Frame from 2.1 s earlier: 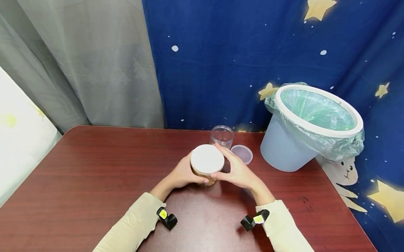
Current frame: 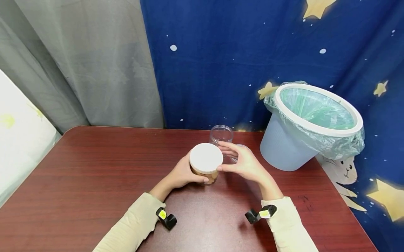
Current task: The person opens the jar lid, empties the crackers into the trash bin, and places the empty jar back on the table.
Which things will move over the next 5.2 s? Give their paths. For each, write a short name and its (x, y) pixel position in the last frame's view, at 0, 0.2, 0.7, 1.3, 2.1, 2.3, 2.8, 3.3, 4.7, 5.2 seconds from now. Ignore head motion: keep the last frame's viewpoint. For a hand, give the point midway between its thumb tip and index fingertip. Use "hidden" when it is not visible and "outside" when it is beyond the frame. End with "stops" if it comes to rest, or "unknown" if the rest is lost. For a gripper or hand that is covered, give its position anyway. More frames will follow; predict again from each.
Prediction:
right hand: (213, 156) (213, 157) (199, 156) (205, 157) (214, 158) (211, 156) (199, 156) (204, 156) (200, 155) (200, 152)

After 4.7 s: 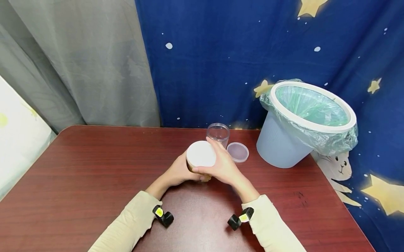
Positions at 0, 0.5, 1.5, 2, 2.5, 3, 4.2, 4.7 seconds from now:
white round jar lid: (201, 155) (202, 152) (239, 161) (240, 163) (240, 165) (240, 164) (243, 167) (243, 167)
clear jar of crackers: (202, 169) (201, 168) (203, 162) (202, 162) (202, 162) (202, 162) (206, 161) (234, 117)
left hand: (199, 162) (200, 162) (200, 162) (200, 162) (200, 162) (199, 162) (204, 159) (231, 116)
right hand: (197, 153) (197, 150) (234, 159) (236, 161) (236, 163) (236, 162) (351, 117) (349, 118)

